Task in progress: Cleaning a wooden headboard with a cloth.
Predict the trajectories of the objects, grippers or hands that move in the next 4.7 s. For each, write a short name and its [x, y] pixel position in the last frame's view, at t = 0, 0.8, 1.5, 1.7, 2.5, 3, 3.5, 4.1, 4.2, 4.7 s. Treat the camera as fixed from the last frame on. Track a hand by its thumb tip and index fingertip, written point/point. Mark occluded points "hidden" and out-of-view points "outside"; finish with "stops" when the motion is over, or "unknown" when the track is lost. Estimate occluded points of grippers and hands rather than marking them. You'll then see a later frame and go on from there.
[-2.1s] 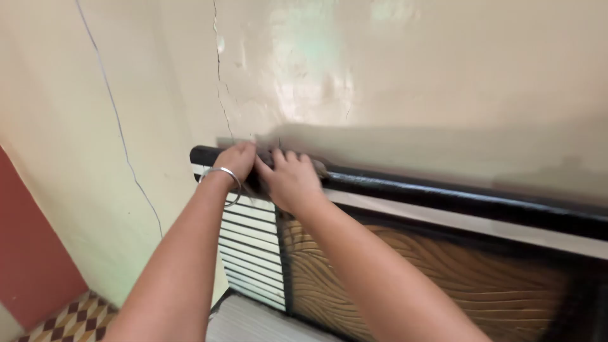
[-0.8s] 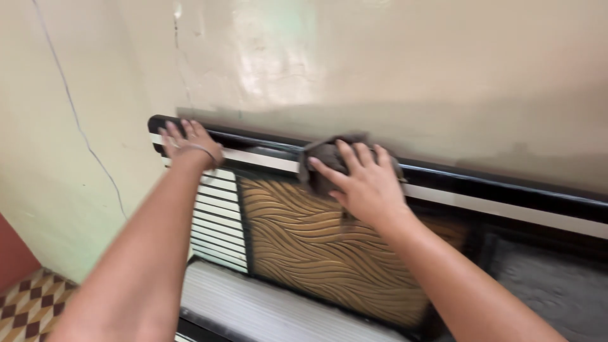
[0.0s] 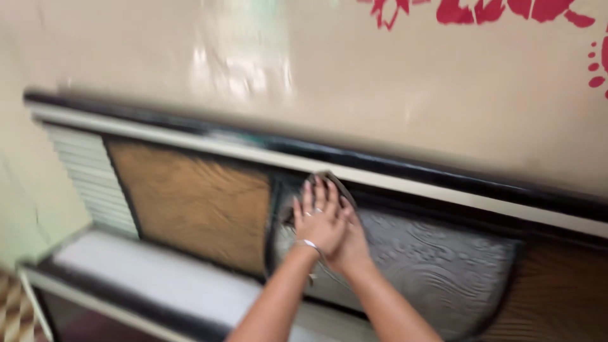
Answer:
grey-brown cleaning cloth: [321, 201] [430, 230] [381, 232] [471, 261] [372, 229] [327, 238] [352, 300] [382, 326] [386, 334] [403, 288]
left hand: [349, 217]/[332, 186] [446, 246]/[419, 207] [397, 240]/[367, 211] [507, 276]/[462, 236] [362, 246]/[356, 215] [326, 257]/[312, 229] [338, 281]/[321, 277] [361, 294]/[368, 284] [365, 289]/[374, 283] [363, 294]/[368, 287]
right hand: [316, 244]/[310, 205] [407, 276]/[394, 226] [377, 270]/[361, 237] [470, 306]/[449, 262] [360, 266]/[352, 231] [314, 269]/[303, 238] [352, 294]/[339, 275] [395, 303]/[390, 292] [398, 306]/[391, 310] [440, 277]/[434, 256]

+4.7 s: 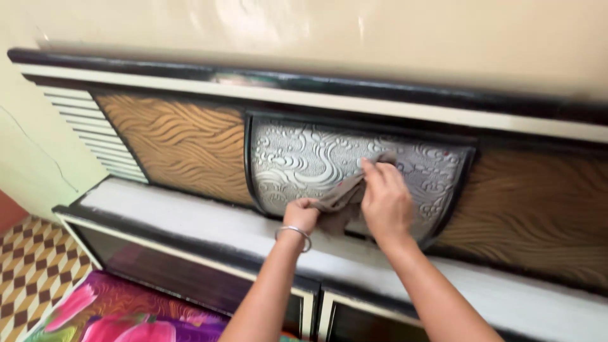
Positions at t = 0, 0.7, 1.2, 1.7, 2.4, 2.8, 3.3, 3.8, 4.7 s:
grey-brown cleaning cloth: [347, 198] [266, 164] [256, 142] [258, 168] [261, 180] [283, 216] [280, 189] [286, 162] [404, 180]
left hand: [319, 208]/[325, 203] [223, 165]/[236, 163] [222, 167]/[250, 174] [216, 189]/[240, 192] [221, 192]/[242, 196] [223, 205]/[242, 211] [234, 183]/[248, 180] [263, 173]/[266, 170] [368, 181]/[347, 153]
right hand: [367, 180]/[364, 162] [248, 191]/[241, 164] [243, 139]/[237, 111] [236, 171]/[243, 160] [241, 180]/[250, 174] [260, 219]/[263, 205] [281, 193]/[268, 176] [273, 182]/[259, 164] [370, 185]/[379, 160]

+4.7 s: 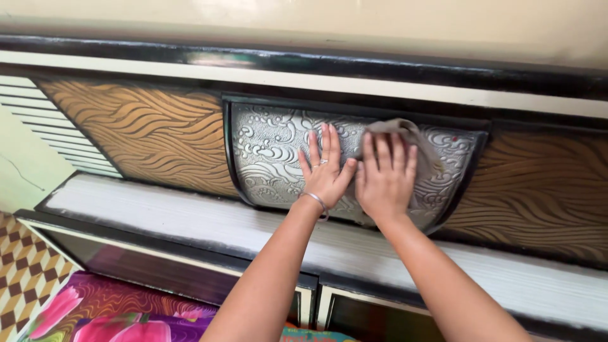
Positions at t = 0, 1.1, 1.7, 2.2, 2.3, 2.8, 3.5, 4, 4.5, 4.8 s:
grey-brown cleaning cloth: [399, 157] [426, 269] [448, 216] [443, 218] [454, 215] [389, 180] [334, 145] [363, 181] [298, 141] [264, 165]
left hand: [356, 160]/[331, 128] [442, 211]/[417, 165] [420, 200]/[388, 167] [397, 191]/[366, 161] [384, 171]/[354, 143] [333, 161]/[315, 133] [293, 151]/[266, 133] [286, 151]/[254, 135] [234, 168]/[221, 156] [213, 166]/[219, 160]
right hand: [359, 164]/[369, 135] [415, 250]/[430, 230] [411, 209]/[466, 203] [437, 240]/[427, 214] [453, 238]/[439, 211] [367, 191]/[354, 166] [306, 150]/[313, 117] [353, 196]/[343, 168] [282, 152]/[283, 121] [256, 172]/[241, 145]

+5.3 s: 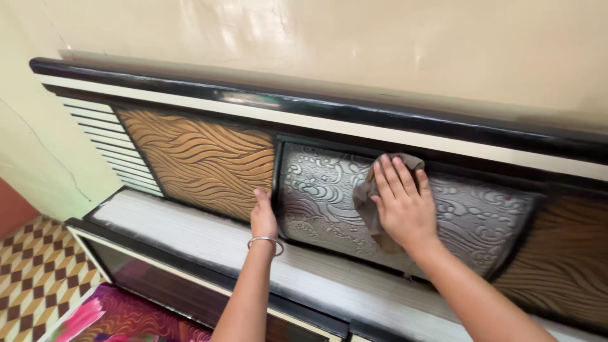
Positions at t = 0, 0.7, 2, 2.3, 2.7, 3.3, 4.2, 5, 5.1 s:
grey-brown cleaning cloth: [388, 198] [307, 247] [394, 236] [463, 232] [375, 192] [451, 226] [380, 260] [475, 216] [494, 223]
left hand: [256, 190]/[270, 193] [252, 230]/[270, 237] [368, 227]/[399, 226] [419, 243]/[429, 258] [315, 235]/[335, 246] [341, 250]/[366, 259] [328, 241]/[351, 249] [429, 253]/[422, 267] [464, 240]/[454, 239]
right hand: [374, 194]/[378, 164] [306, 261]/[296, 248] [391, 254]/[381, 228] [452, 241]/[457, 211] [351, 194]/[363, 169] [440, 235]/[429, 211] [376, 262]/[364, 256] [475, 226]/[495, 192] [494, 243]/[525, 214]

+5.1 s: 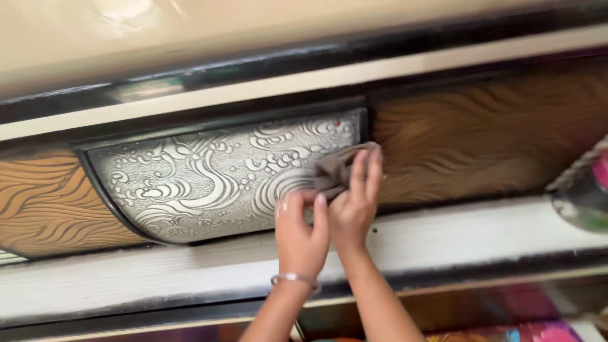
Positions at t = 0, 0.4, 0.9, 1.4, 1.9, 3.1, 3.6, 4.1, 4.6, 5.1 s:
grey-brown cleaning cloth: [344, 171] [372, 243] [399, 155] [358, 215] [293, 179] [212, 184] [311, 215] [187, 226] [308, 253] [227, 257]
left hand: [321, 200]/[314, 201] [366, 193]/[351, 153] [345, 198]/[353, 157] [304, 266]/[290, 237] [191, 207]/[160, 194] [130, 216]/[157, 228] [133, 223]/[134, 213] [123, 245]/[156, 231] [223, 282]/[202, 267] [213, 282]/[198, 256]
right hand: [351, 189]/[364, 152] [377, 218]/[365, 217] [388, 158]/[389, 128] [336, 237]/[322, 211] [267, 178]/[255, 150] [188, 181]/[184, 147] [298, 236]/[278, 210] [174, 242]/[146, 227] [297, 264]/[285, 253] [208, 287]/[196, 268]

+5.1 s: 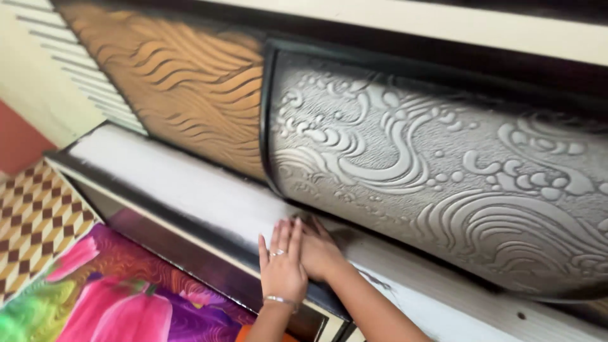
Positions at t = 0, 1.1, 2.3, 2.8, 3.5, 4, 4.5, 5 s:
grey-brown cleaning cloth: [318, 237] [325, 239] [239, 202] [160, 162] [142, 130] [207, 188] [116, 148] [57, 129]
left hand: [296, 256]/[294, 221] [193, 208]/[185, 185] [124, 178]/[96, 168] [116, 165]/[81, 155] [120, 165]/[94, 152] [101, 160]/[62, 157] [81, 156]/[48, 150] [105, 177]/[79, 168]
right hand: [288, 258]/[283, 230] [305, 239]/[325, 218] [235, 217]/[224, 198] [156, 173]/[146, 157] [150, 115]/[156, 112] [201, 197]/[202, 175] [107, 159]/[100, 142] [56, 122]/[54, 123]

